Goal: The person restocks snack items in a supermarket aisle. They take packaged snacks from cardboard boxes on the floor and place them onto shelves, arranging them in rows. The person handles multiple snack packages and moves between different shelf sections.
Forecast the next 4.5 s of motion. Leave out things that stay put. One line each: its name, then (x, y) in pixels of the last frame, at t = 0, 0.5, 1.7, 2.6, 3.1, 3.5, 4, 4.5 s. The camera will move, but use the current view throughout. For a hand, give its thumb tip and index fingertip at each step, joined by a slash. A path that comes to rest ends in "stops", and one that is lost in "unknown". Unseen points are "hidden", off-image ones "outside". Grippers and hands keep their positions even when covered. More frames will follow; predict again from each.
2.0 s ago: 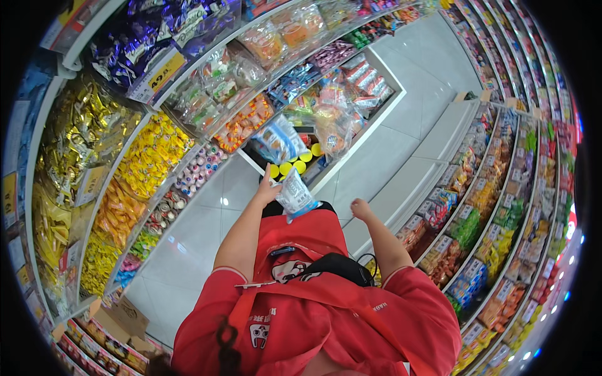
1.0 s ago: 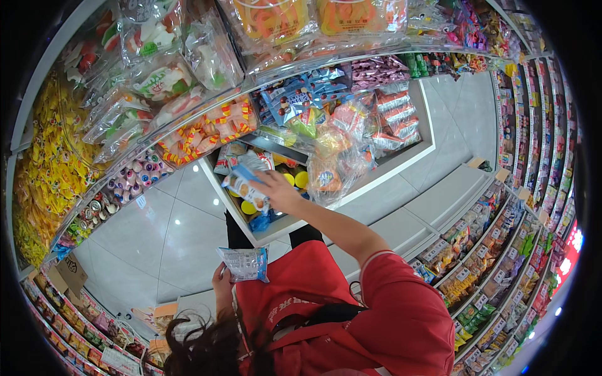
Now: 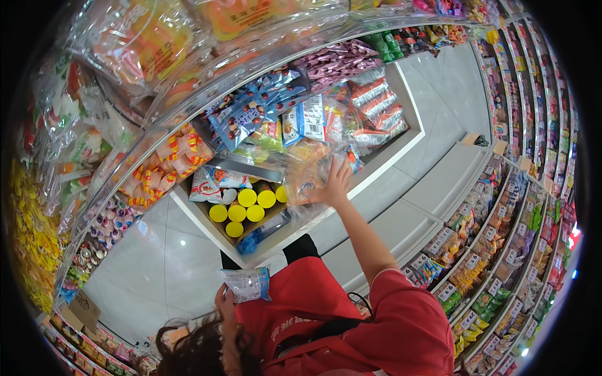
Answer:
white and blue snack bag: (246, 284) (244, 287) (262, 291) (308, 342) (342, 338) (330, 345) (361, 324) (365, 326)
clear plastic bag: (313, 174) (264, 170) hidden hidden (295, 190) stops
left hand: (230, 290)/(226, 282) (228, 291)/(226, 285) (260, 305)/(270, 301) (279, 360)/(280, 340) (319, 348)/(319, 326) (304, 359)/(304, 334) (339, 334)/(342, 313) (347, 341)/(346, 319)
right hand: (306, 191)/(332, 159) (270, 187)/(268, 184) (288, 233)/(289, 226) (295, 344)/(290, 335) (349, 362)/(326, 316) (331, 366)/(307, 321) (360, 342)/(343, 305) (367, 342)/(344, 309)

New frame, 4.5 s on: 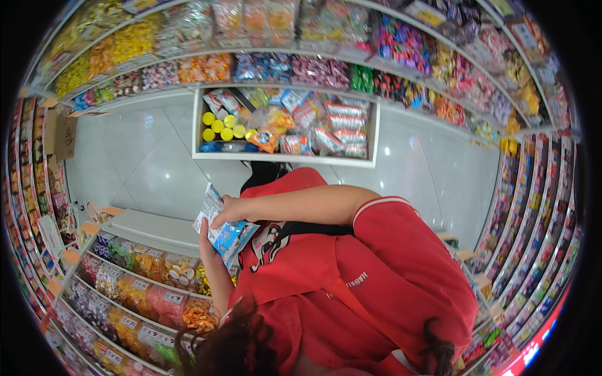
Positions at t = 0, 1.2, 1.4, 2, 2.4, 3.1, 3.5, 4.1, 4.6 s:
white and blue snack bag: (224, 226) (173, 125) (173, 143) (155, 178) (130, 174) (80, 190) (57, 197) (47, 220) (44, 221)
left hand: (204, 219)/(218, 211) (192, 199)/(199, 200) (199, 214)/(204, 214) (243, 207)/(249, 207) (183, 222)/(187, 220) (79, 189)/(84, 189) (56, 199)/(61, 201) (51, 220)/(49, 226) (51, 229)/(55, 233)
right hand: (213, 227)/(223, 205) (167, 122)/(172, 118) (167, 142)/(170, 137) (152, 183)/(153, 175) (127, 178)/(129, 165) (75, 188)/(81, 187) (55, 194)/(58, 195) (40, 213)/(47, 215) (40, 218)/(43, 218)

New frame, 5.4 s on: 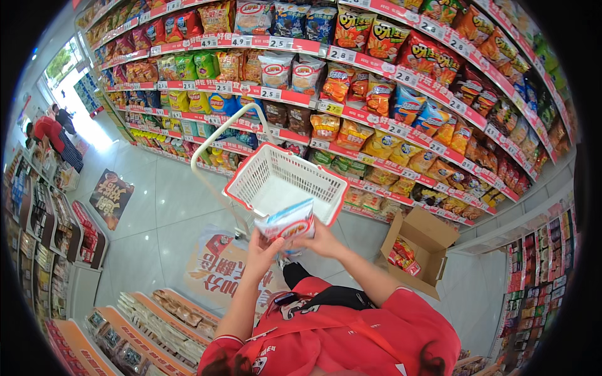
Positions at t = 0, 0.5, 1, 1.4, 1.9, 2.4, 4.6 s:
white and blue snack bag: (287, 224) (306, 88) (305, 80) (304, 83) (306, 84) (309, 85) (301, 77)
left hand: (282, 240)/(268, 220) (271, 173)/(270, 168) (292, 100)/(288, 86) (290, 100)/(292, 87) (278, 78)/(270, 73) (284, 72)/(266, 68) (176, 50)/(188, 42)
right hand: (293, 241)/(299, 213) (300, 95)/(310, 93) (303, 90)/(317, 83) (297, 92)/(312, 81) (301, 95)/(308, 91) (303, 95)/(310, 93) (365, 114)/(364, 102)

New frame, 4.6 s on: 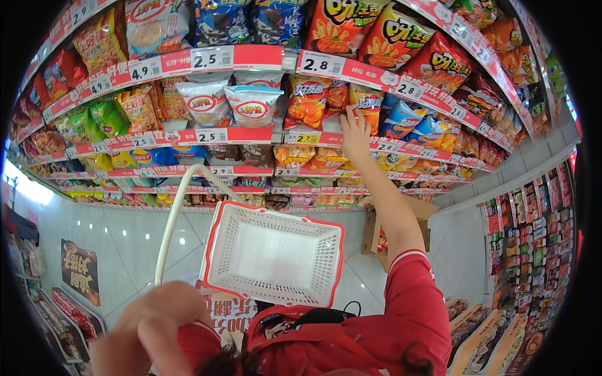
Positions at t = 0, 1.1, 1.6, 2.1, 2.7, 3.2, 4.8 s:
white shopping cart with red-rimmed basket: (273, 256) (273, 256) (276, 256) (269, 242) (283, 238) (302, 248) (261, 250)
open cardboard box of red chip bags: (395, 230) (395, 230) (395, 230) (395, 230) (395, 230) (395, 230) (480, 263)
right hand: (346, 133)/(344, 117) (340, 120)/(341, 116) (332, 182)/(332, 176) (331, 374)/(331, 375) (392, 329)/(392, 328) (383, 315)/(381, 317) (482, 276)/(480, 277)

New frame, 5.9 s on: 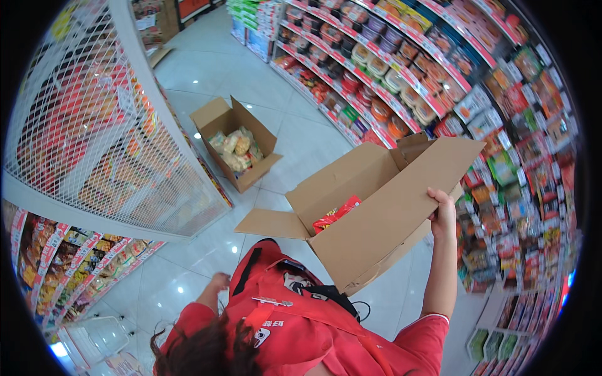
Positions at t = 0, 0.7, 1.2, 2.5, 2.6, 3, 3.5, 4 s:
open cardboard box of red chip bags: (362, 207) (314, 80) (290, 64) (204, 57) stops
left hand: (232, 282)/(230, 285) (273, 157)/(271, 160) (298, 182)/(300, 184) (204, 89)/(205, 94) (194, 91)/(194, 95) (176, 95)/(169, 97) (160, 93)/(157, 96) (168, 90)/(163, 88)
right hand: (432, 187)/(430, 191) (370, 38)/(368, 40) (301, 9)/(303, 11) (212, 55)/(214, 56) (205, 66)/(207, 67) (166, 85)/(159, 84) (165, 85)/(160, 83) (170, 79)/(168, 79)

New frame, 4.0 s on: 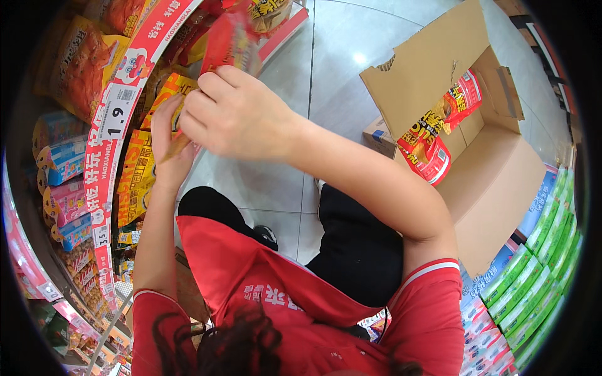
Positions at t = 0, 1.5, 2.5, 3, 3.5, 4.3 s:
red and yellow chip bag: (224, 61) (279, 137) stops
red and yellow chip bag: (424, 150) (386, 74) (193, 129) (202, 49) (205, 57) hidden
yellow chip bag: (169, 99) (177, 104) (177, 104) (177, 104) (184, 112) (185, 105)
left hand: (193, 123)/(183, 99) (328, 109)/(334, 81) (163, 184)/(173, 158) (168, 122)/(146, 99) (163, 122)/(159, 111) (164, 62)/(151, 57)
right hand: (211, 126)/(206, 115) (373, 145)/(387, 123) (247, 137)/(222, 93) (263, 50)/(257, 32) (216, 47)/(226, 36) (167, 27)/(167, 9)

